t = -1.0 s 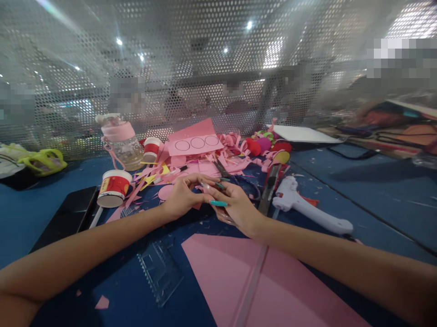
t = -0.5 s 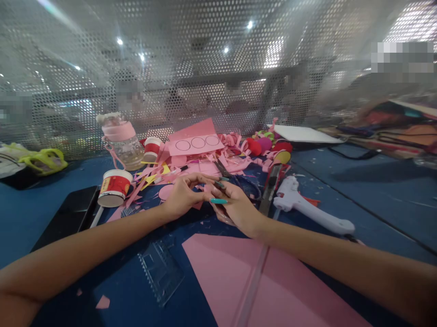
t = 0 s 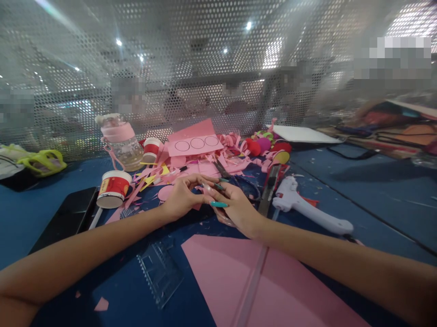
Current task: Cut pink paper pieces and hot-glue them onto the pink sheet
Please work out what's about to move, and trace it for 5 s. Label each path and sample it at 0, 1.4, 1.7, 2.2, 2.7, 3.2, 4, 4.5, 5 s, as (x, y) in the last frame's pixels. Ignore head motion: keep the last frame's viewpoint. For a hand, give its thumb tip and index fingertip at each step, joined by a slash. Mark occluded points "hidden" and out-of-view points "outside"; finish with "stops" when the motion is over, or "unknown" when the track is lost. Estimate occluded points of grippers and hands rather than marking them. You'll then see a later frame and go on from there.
right hand: (205, 186)/(202, 186) (205, 188)/(200, 182) (207, 185)/(202, 183) (208, 183)/(204, 188) (208, 185)/(202, 186) (204, 188)/(201, 182) (214, 179)/(202, 183) (210, 184)/(206, 189) (214, 181)/(213, 193)

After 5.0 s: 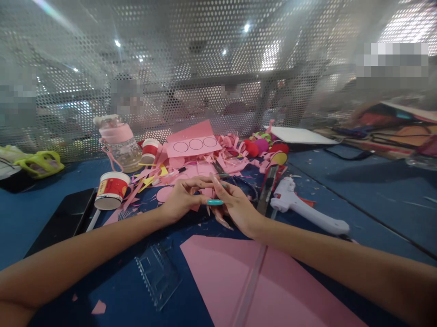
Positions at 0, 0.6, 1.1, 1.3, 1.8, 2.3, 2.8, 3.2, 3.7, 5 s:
left hand: (214, 202)/(216, 188) (216, 203)/(215, 194) (215, 198)/(214, 183) (215, 199)/(212, 185) (216, 200)/(216, 190) (215, 199)/(213, 186) (217, 197)/(215, 185) (209, 184)/(207, 194) stops
right hand: (212, 182)/(211, 194) (209, 185)/(212, 199) (211, 181)/(212, 197) (209, 183)/(211, 196) (209, 185)/(211, 200) (211, 182)/(210, 197) (210, 182)/(212, 195) (212, 181)/(215, 196) (204, 196)/(206, 193) (206, 193)/(206, 186)

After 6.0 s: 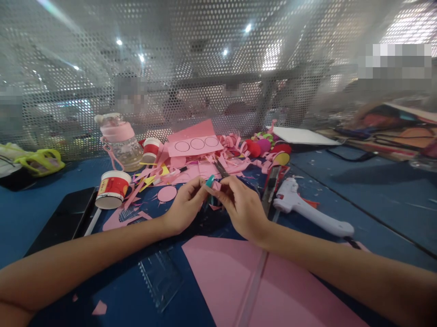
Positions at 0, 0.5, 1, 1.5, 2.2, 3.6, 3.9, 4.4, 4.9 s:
right hand: (214, 188)/(219, 191) (214, 188)/(214, 188) (209, 194)/(210, 188) (210, 193)/(211, 189) (210, 191)/(217, 192) (211, 193)/(214, 197) (217, 189)/(213, 194) (214, 183)/(218, 201) (212, 201)/(210, 193)

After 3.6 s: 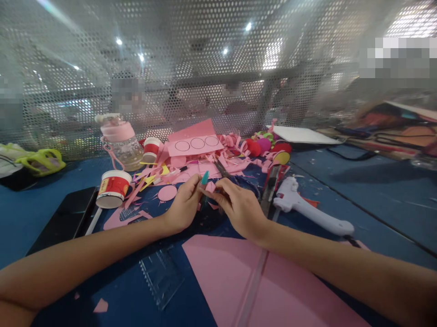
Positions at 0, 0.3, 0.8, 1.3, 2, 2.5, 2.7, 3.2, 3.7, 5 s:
small rolled pink paper piece: (210, 188) (209, 188) (213, 193) (212, 192) (211, 195) stops
left hand: (206, 180)/(203, 191) (207, 179)/(205, 190) (209, 185)/(204, 197) (208, 183)/(203, 195) (205, 186)/(202, 198) (206, 189)/(204, 199) (205, 188)/(202, 198) (206, 183)/(203, 194) (210, 185)/(205, 195) (217, 188)/(216, 196)
right hand: (211, 192)/(214, 196) (217, 189)/(213, 193) (214, 182)/(218, 200) (212, 200)/(210, 192) (214, 205)/(212, 199) (213, 201)/(214, 199) (213, 200)/(213, 197) (214, 194)/(215, 196) (214, 199)/(214, 200) (207, 199)/(216, 195)

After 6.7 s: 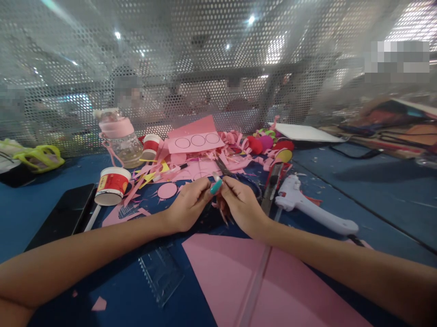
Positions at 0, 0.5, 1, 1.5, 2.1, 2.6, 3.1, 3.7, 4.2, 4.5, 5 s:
left hand: (216, 188)/(212, 199) (213, 182)/(207, 198) (214, 203)/(207, 202) (216, 185)/(214, 193) (211, 179)/(206, 192) (211, 180)/(204, 193) (212, 183)/(205, 195) (214, 185)/(209, 198) stops
right hand: (215, 181)/(219, 196) (223, 179)/(221, 190) (209, 196)/(218, 198) (208, 191)/(216, 200) (220, 178)/(219, 195) (217, 176)/(217, 194) (214, 178)/(216, 195) (216, 181)/(220, 196) (207, 195)/(212, 192) (211, 197)/(215, 198) (214, 193)/(215, 193)

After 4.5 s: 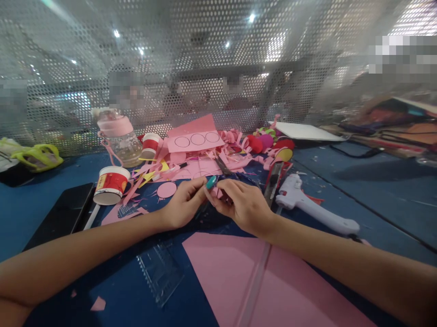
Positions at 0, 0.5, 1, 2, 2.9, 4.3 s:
right hand: (211, 196)/(215, 197) (214, 192)/(215, 192) (216, 188)/(218, 190) (215, 191)/(218, 192) (216, 190)/(217, 194) (213, 192)/(214, 192)

